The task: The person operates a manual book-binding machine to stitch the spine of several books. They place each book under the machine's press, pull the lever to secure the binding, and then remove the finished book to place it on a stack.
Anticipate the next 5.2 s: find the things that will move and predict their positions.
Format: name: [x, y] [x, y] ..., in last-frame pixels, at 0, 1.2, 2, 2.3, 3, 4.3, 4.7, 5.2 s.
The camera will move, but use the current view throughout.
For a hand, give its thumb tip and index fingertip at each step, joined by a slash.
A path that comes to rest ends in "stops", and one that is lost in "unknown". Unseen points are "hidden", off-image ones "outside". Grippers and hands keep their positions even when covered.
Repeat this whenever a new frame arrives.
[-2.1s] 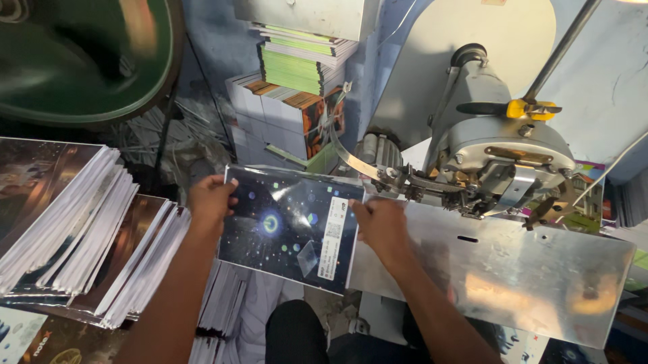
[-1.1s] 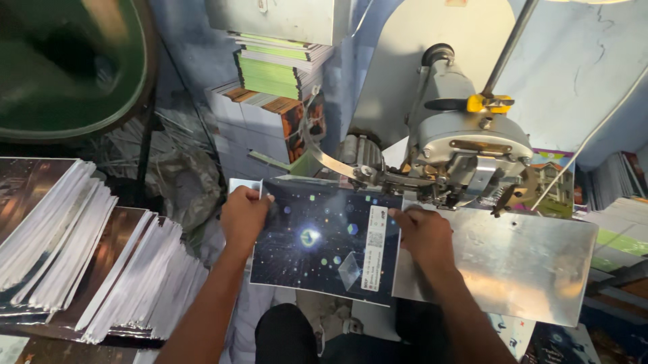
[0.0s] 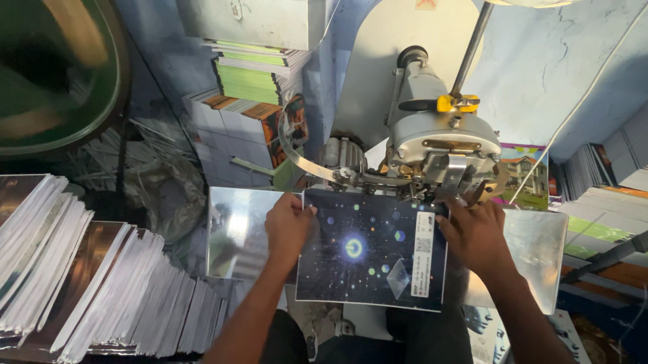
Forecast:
blue and white notebook with robot face cover: [372, 250] [394, 249] [421, 253] [423, 254] [451, 255] [471, 258] [475, 260] [522, 259]
left hand: [313, 208]/[301, 210] [337, 213]/[339, 204] [361, 216]/[365, 208] [362, 219]/[366, 208] [388, 219]/[390, 209] [405, 227]/[410, 211] [410, 233]/[414, 212] [450, 267]/[446, 218]
right hand: [440, 220]/[449, 196] [439, 217]/[441, 193] [454, 221]/[464, 198] [454, 221]/[467, 206] [441, 216]/[439, 198] [462, 220]/[460, 201] [466, 225]/[469, 205] [520, 236]/[521, 195]

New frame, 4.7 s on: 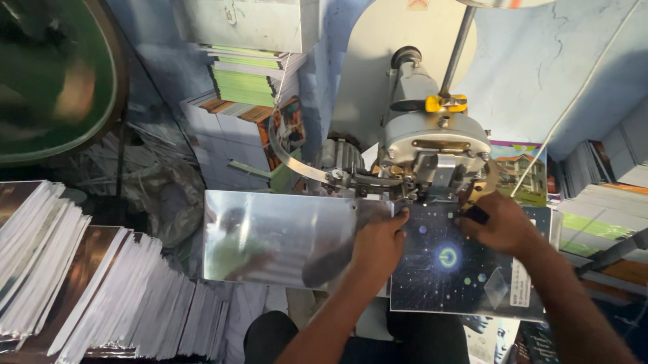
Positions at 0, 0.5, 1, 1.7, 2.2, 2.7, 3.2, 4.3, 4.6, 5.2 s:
blue and white notebook with robot face cover: [469, 259] [517, 259] [546, 253] [613, 253] [596, 193] [613, 167] outside [570, 301] [524, 306] [549, 345]
left hand: [403, 233]/[408, 212] [444, 267]/[439, 218] [543, 276]/[501, 234] [596, 247]/[587, 230] [543, 165]/[536, 160] [536, 136]/[531, 133] [584, 176]/[564, 169] [475, 260]/[474, 239] [474, 263]/[475, 242] [474, 267]/[480, 246]
right hand: [460, 224]/[463, 205] [514, 234]/[515, 194] [572, 249]/[583, 234] [564, 307]/[596, 264] [569, 289]/[615, 279] [580, 270]/[576, 254] [619, 289]/[622, 275] [573, 347]/[566, 343] [533, 323]/[529, 333] [549, 257]/[574, 241]

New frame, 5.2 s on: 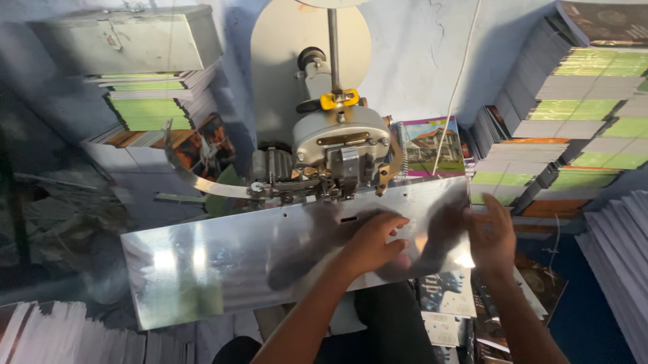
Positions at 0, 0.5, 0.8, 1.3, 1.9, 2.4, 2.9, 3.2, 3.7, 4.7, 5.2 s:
brown notebook with brain cover: hidden hidden hidden outside outside outside outside outside outside outside [36, 319]
left hand: [406, 244]/[408, 222] [355, 245]/[359, 227] [310, 248]/[313, 231] [253, 256]/[253, 235] [35, 300]/outside outside outside outside outside outside/[90, 340] [48, 266]/[23, 216]
right hand: [467, 216]/[484, 197] [391, 223]/[392, 201] [358, 236]/[353, 216] [299, 233]/[284, 214] [284, 234]/[270, 210] [283, 234]/[269, 210] [282, 233]/[269, 209] [283, 234]/[270, 209] [268, 240]/[263, 211] [111, 305]/[103, 296] [196, 274]/[188, 259]

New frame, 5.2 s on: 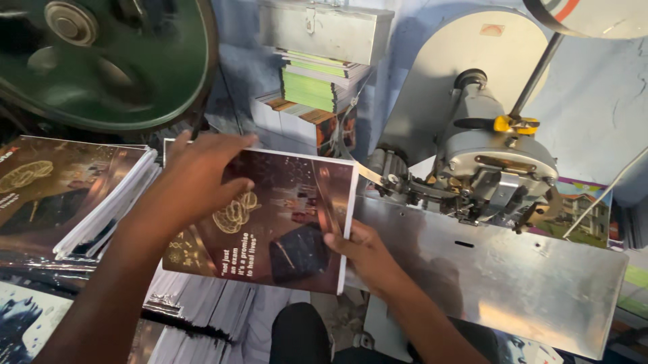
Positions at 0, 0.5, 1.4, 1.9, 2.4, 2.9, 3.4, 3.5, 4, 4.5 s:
brown notebook with brain cover: [258, 217] [289, 224] [306, 230] [276, 238] [242, 224] [262, 201] [285, 220] [289, 223] [310, 235] [347, 249]
left hand: [247, 181]/[250, 138] [272, 186]/[280, 160] [220, 204]/[223, 199] [206, 261]/[204, 229] [161, 257]/[164, 240] [147, 173]/[179, 185] [222, 183]/[226, 182] [231, 185]/[234, 185] [261, 191]/[258, 196] [297, 200]/[287, 205]
right hand: [328, 237]/[321, 222] [354, 246]/[344, 228] [375, 250]/[366, 232] [356, 245]/[347, 223] [342, 290]/[324, 262] [327, 247]/[314, 235] [350, 211]/[341, 220] [352, 210]/[347, 222] [371, 216]/[379, 240] [412, 227]/[419, 247]

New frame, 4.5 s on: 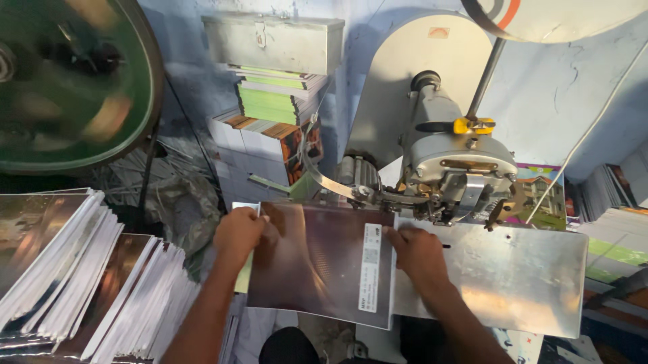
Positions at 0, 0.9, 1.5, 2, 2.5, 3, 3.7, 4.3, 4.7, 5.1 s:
brown notebook with brain cover: [322, 263] [382, 263] [403, 268] [405, 272] [414, 271] [444, 275] [451, 277] [487, 280] [496, 281] [498, 284]
left hand: [267, 217]/[257, 223] [324, 218]/[313, 225] [342, 224]/[329, 230] [342, 224]/[328, 225] [350, 232]/[350, 216] [380, 236]/[380, 222] [388, 239]/[388, 222] [419, 242]/[421, 231] [427, 243]/[431, 229] [433, 248]/[433, 231]
right hand: [386, 229]/[395, 248] [452, 235]/[463, 244] [471, 243]/[474, 214] [473, 244]/[475, 217] [470, 240]/[478, 213] [469, 241]/[479, 215] [477, 241]/[490, 214] [466, 235]/[470, 217] [474, 235]/[480, 216] [478, 236]/[487, 218]

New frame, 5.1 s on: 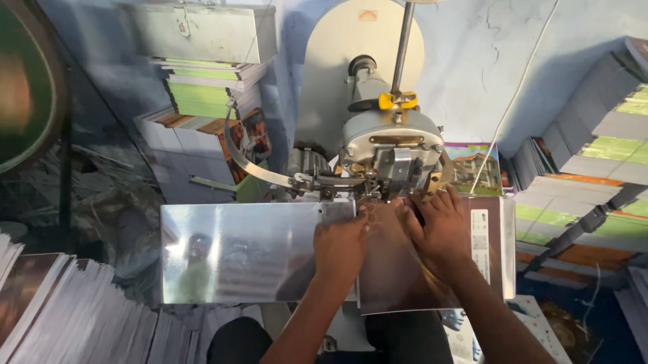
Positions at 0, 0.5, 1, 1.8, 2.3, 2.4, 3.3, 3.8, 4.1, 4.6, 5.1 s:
brown notebook with brain cover: [429, 254] [432, 253] [431, 257] [437, 255] [463, 251] [482, 248] [546, 247] [571, 252] [590, 266] [611, 285] [544, 286]
left hand: [368, 229]/[367, 212] [368, 228]/[366, 211] [367, 229]/[367, 213] [373, 236]/[372, 211] [387, 247]/[386, 221] [404, 254]/[400, 233] [562, 293]/[561, 278] [525, 260]/[532, 250] [533, 267]/[540, 260] [443, 258]/[445, 242] [444, 266]/[449, 253]
right hand: [406, 211]/[414, 193] [405, 211]/[415, 193] [407, 212]/[414, 195] [418, 220]/[430, 201] [463, 229]/[462, 178] [477, 225]/[479, 188] [554, 338]/[572, 303] [620, 339]/outside [616, 352]/[606, 342] [635, 346]/[629, 341] [554, 315]/[543, 323]

